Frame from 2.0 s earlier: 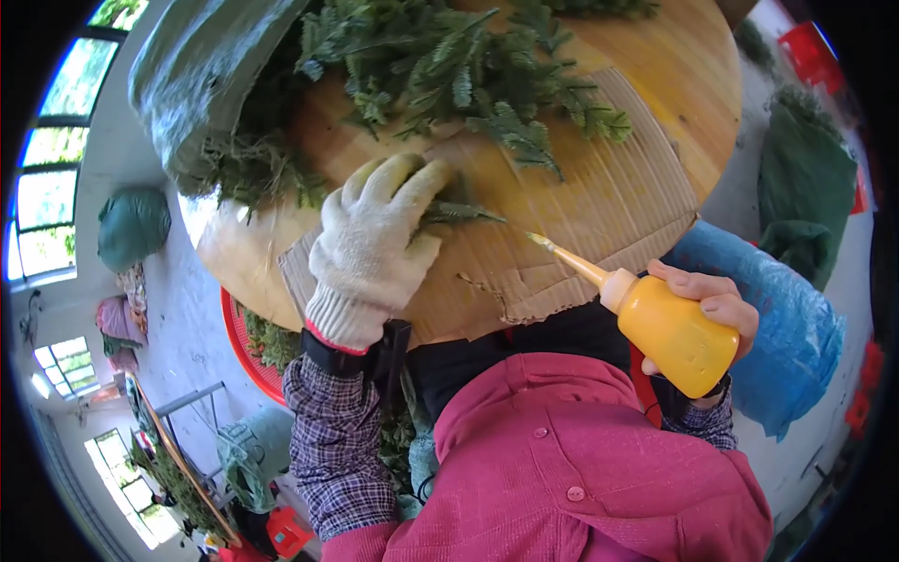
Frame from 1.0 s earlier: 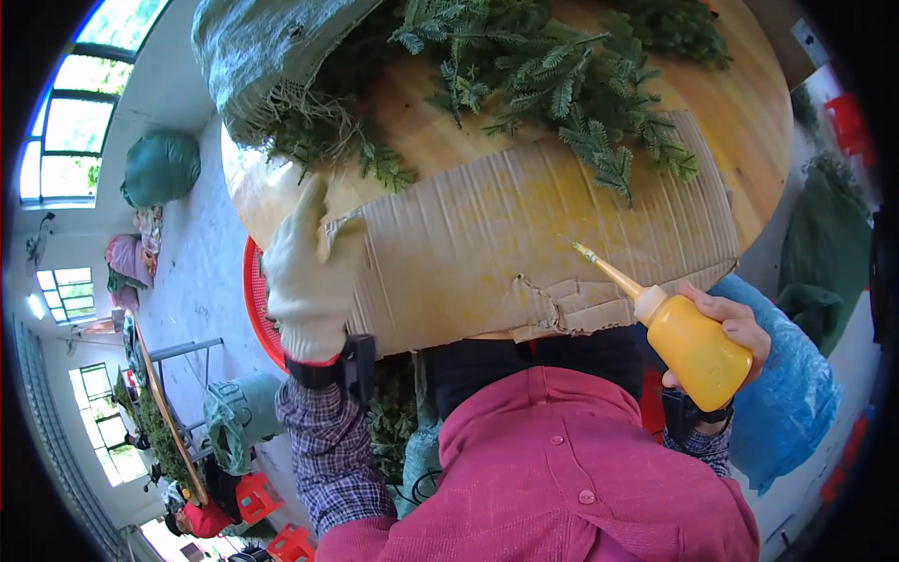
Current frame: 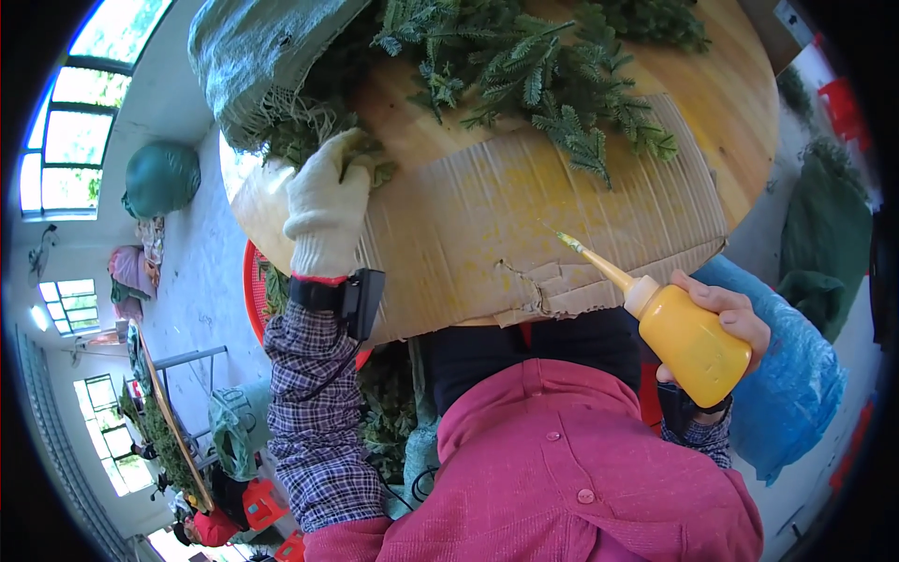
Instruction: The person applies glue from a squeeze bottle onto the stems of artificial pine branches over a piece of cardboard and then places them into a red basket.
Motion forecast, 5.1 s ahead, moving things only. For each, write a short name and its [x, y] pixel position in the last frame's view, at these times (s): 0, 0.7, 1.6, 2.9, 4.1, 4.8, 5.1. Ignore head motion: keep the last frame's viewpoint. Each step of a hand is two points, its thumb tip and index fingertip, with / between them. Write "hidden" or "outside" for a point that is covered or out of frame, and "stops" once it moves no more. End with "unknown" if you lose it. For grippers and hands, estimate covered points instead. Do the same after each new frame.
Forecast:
yellow glue squeeze bottle: [687, 340] [696, 353] [658, 342] [611, 323] hidden [603, 315] [611, 323]
artificial pine sprig: [368, 160] [481, 222] [490, 235] [480, 225] stops
left hand: [362, 158]/[356, 133] [415, 243]/[452, 225] [419, 210]/[443, 203] [472, 290]/[466, 236] stops
right hand: [641, 372]/[721, 321] [649, 382]/[731, 333] [613, 375]/[689, 314] [571, 358]/[648, 293] unknown

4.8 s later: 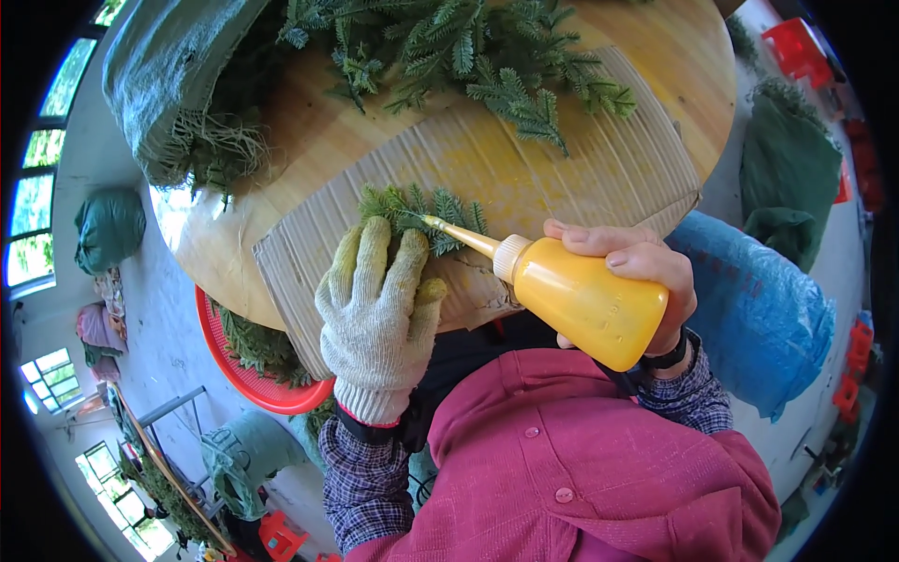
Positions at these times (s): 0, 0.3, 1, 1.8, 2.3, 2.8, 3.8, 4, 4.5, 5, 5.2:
yellow glue squeeze bottle: [583, 299] [594, 307] [605, 320] [630, 337] [644, 344] [652, 348] [698, 305] [723, 176] [666, 74] [692, 73] [698, 85]
artificial pine sprig: [424, 219] [424, 218] [423, 217] [423, 218] [425, 221] [427, 223] [425, 221] [462, 222] [473, 189] [348, 287] [219, 325]
right hand: [557, 342]/[607, 267] [564, 347]/[619, 270] [567, 362]/[639, 289] [606, 358]/[660, 312] [642, 356]/[673, 323] [647, 357]/[680, 326] [673, 370]/[731, 259] [738, 211]/[728, 145] [675, 114]/[658, 86] [703, 90]/[683, 74] [707, 104]/[681, 70]

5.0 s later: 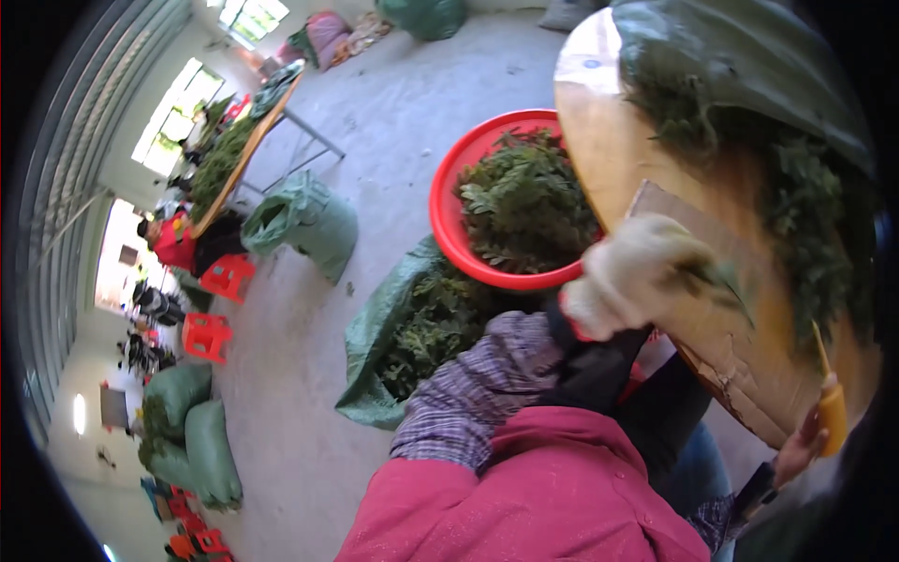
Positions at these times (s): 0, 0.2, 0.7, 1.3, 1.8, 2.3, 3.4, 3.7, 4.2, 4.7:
yellow glue squeeze bottle: [833, 416] [830, 421] [830, 428] [827, 437] [816, 424] [813, 423] [814, 426] [817, 425] [815, 428] [801, 430]
artificial pine sprig: [714, 280] [564, 162] [531, 165] hidden hidden hidden hidden hidden hidden hidden
artificial pine sprig: hidden hidden hidden hidden hidden hidden [710, 187] [717, 256] [728, 269] [734, 277]
left hand: [698, 281]/[705, 258] [555, 177]/[559, 160] [532, 196]/[512, 172] [516, 190]/[511, 170] [529, 100]/[517, 80] [795, 162]/[805, 140] [710, 213]/[707, 162] [699, 281]/[698, 228] [713, 290]/[722, 258] [718, 292]/[726, 264]
right hand: [828, 429]/[829, 412] [824, 434]/[833, 406] [825, 442]/[835, 418] [820, 451]/[831, 431] [810, 438]/[830, 417] [810, 440]/[826, 410] [809, 443]/[826, 410] [812, 440]/[832, 411] [810, 443]/[830, 414] [788, 445]/[825, 421]

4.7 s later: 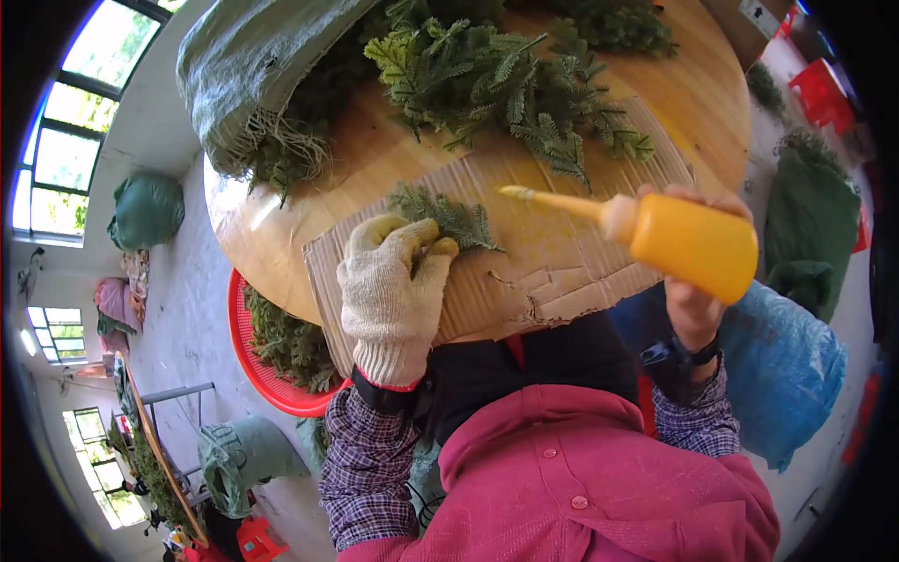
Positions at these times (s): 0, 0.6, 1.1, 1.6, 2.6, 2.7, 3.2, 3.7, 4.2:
yellow glue squeeze bottle: [687, 244] [540, 297] [526, 290] [526, 292] [547, 301] [550, 303] [565, 311] [578, 321] [592, 330]
left hand: [446, 251]/[424, 220] [444, 244]/[395, 196] stops
right hand: [684, 286]/[711, 190] [512, 332]/[558, 265] [502, 315]/[539, 260] [504, 316]/[542, 264] [524, 318]/[561, 272] [523, 322]/[568, 274] [536, 333]/[587, 285] [546, 345]/[603, 295] [563, 347]/[616, 305]

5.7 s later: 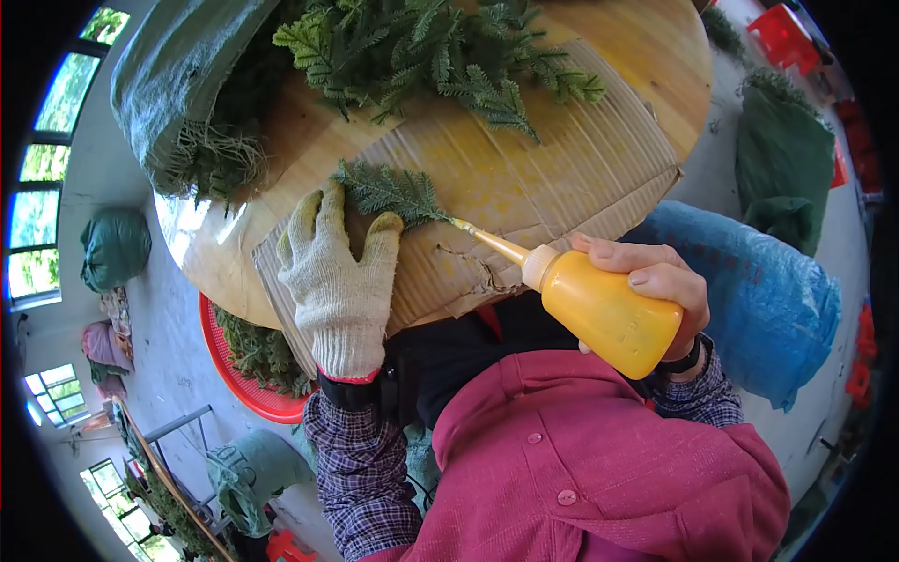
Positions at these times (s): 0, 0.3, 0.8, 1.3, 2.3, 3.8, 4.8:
yellow glue squeeze bottle: hidden [632, 303] [644, 271] [633, 290] [604, 334] [413, 314] [437, 325]
artificial pine sprig: [312, 49] [312, 49] [312, 49] [278, 64] [332, 245] [341, 222] [342, 229]

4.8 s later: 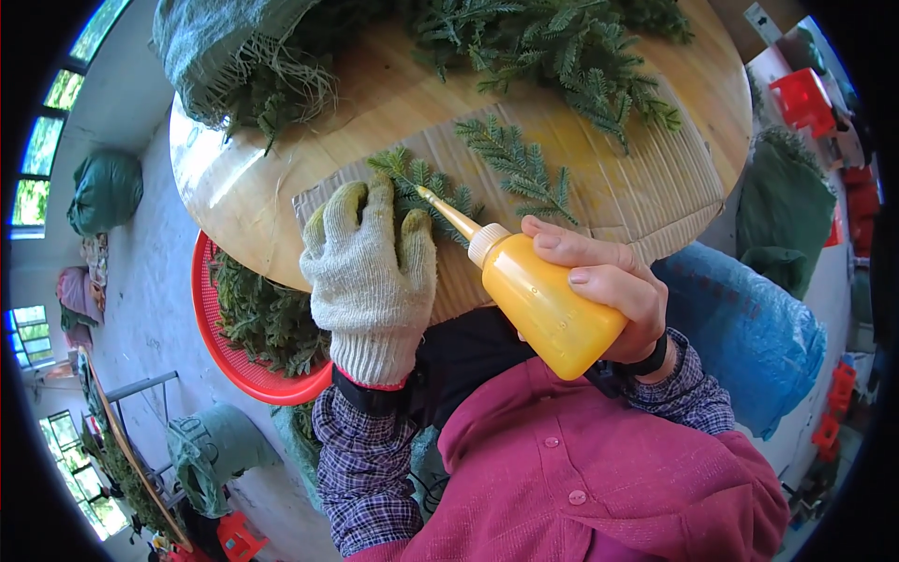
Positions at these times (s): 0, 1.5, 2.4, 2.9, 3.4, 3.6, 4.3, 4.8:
yellow glue squeeze bottle: [548, 301] [559, 319] [571, 345] [580, 362] [589, 374] [591, 381] [592, 395] [589, 384]
right hand: [529, 335]/[564, 277] [546, 359]/[576, 302] [564, 371]/[592, 334] [582, 374]/[599, 352] [598, 385]/[609, 366] [601, 392]/[611, 374] [602, 408]/[618, 392] [582, 395]/[615, 378]

